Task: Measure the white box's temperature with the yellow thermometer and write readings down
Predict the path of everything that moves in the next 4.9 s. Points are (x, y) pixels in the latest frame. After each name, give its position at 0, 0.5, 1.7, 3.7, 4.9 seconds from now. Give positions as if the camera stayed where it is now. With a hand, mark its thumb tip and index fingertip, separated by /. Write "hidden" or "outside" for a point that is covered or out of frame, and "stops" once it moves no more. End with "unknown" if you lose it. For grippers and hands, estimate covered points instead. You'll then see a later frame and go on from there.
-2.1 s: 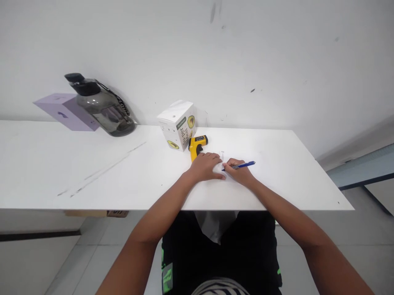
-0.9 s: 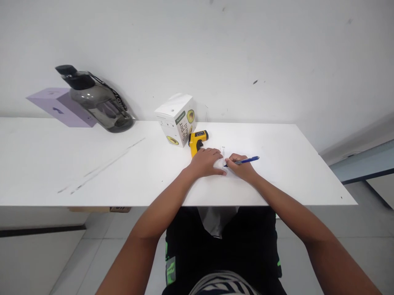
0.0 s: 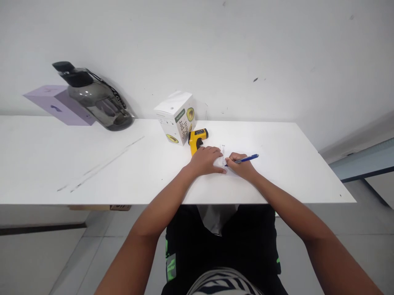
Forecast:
white box with avocado print: (176, 118) (176, 118) (176, 115) (179, 116) (198, 112)
yellow infrared thermometer: (196, 139) (196, 139) (196, 139) (217, 138) (214, 136)
blue pen: (243, 160) (243, 151) (230, 144) (236, 149) (236, 149)
left hand: (226, 172)/(223, 156) (225, 162)/(224, 151) (186, 131)/(160, 127) (187, 129)/(172, 127) (198, 131)/(188, 123)
right hand: (226, 158)/(231, 165) (229, 152)/(233, 160) (242, 149)/(238, 146) (210, 145)/(213, 141) (206, 149)/(210, 145)

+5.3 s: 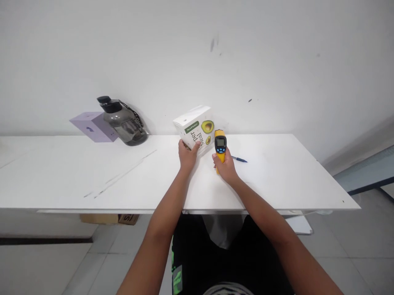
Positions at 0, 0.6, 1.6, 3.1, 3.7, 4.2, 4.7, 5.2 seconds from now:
white box with avocado print: (195, 130) (194, 131) (186, 132) stops
yellow infrared thermometer: (220, 147) (218, 148) (200, 156) stops
blue pen: (239, 159) (239, 159) (239, 159) (248, 160) (241, 165) stops
left hand: (200, 142)/(190, 140) (198, 141)/(187, 139) (192, 144)/(177, 141) (225, 177)/(221, 167) (228, 179)/(224, 168) stops
right hand: (214, 155)/(217, 147) (213, 156)/(219, 142) (197, 157)/(204, 157) (239, 153)/(235, 159) (228, 162)/(230, 170) stops

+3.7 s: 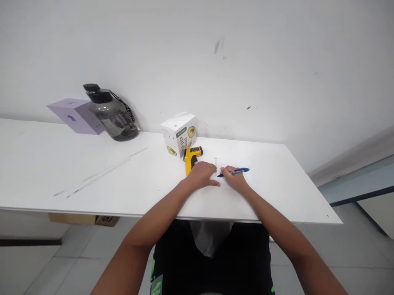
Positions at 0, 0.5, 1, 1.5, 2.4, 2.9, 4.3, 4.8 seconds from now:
left hand: (220, 185)/(217, 174) (220, 185)/(217, 174) (221, 185)/(216, 174) (221, 185)/(216, 174) (221, 185)/(216, 173) (220, 185)/(216, 174) (208, 158)/(208, 156) (184, 147)/(167, 141)

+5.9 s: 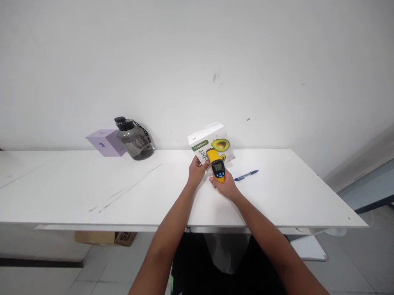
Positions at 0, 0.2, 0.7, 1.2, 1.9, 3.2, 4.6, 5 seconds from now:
white box with avocado print: (211, 144) (211, 144) (207, 146) (206, 146) (204, 146) (190, 147) stops
yellow infrared thermometer: (217, 165) (217, 165) (220, 160) (225, 161) hidden (203, 167) (202, 172) (202, 172)
left hand: (209, 160)/(205, 155) (210, 161)/(205, 155) (209, 161)/(201, 155) (208, 160)/(200, 155) (206, 159)/(198, 156) (195, 158)/(178, 157) (239, 192)/(234, 173) (239, 191)/(233, 173)
right hand: (210, 178)/(212, 172) (211, 178)/(213, 172) (213, 172)/(217, 164) (217, 165)/(221, 164) unknown

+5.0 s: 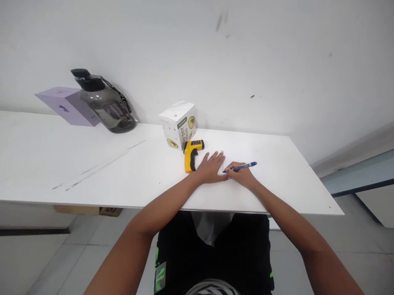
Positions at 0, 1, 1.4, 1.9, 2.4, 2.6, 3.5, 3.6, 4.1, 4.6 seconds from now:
blue pen: (240, 167) (241, 167) (242, 167) (242, 167) (244, 165) (246, 165) (240, 150) (241, 150) (239, 153) (231, 153)
right hand: (226, 170)/(226, 172) (228, 171)/(228, 173) (228, 170)/(228, 172) (228, 170)/(228, 172) (230, 168)/(230, 171) (230, 165)/(230, 168) (249, 157)/(249, 151) (249, 157)/(250, 153) (248, 159)/(247, 157) (233, 161)/(230, 157)

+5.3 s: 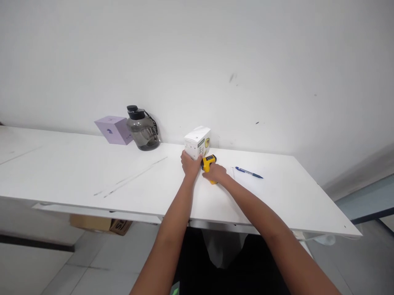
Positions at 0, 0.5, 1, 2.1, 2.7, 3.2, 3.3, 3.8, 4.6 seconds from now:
white box with avocado print: (198, 143) (200, 142) (216, 145) (216, 146) (211, 143) (210, 142) (210, 143) (207, 142) (192, 142)
yellow infrared thermometer: (209, 166) (227, 162) (225, 165) (226, 164) (232, 160) (232, 161) (232, 160) (230, 161) (208, 164)
left hand: (201, 155)/(186, 149) (202, 154)/(189, 148) (213, 156)/(207, 147) (213, 158)/(207, 147) (211, 154)/(204, 146) (211, 154)/(204, 146) (211, 154)/(204, 146) (209, 153)/(200, 146) (197, 153)/(182, 148)
right hand: (203, 176)/(209, 170) (221, 167)/(225, 165) (219, 171)/(221, 167) (219, 171)/(222, 167) (225, 165)/(228, 162) (225, 165)/(229, 163) (225, 165)/(229, 163) (224, 166)/(228, 159) (201, 169)/(211, 157)

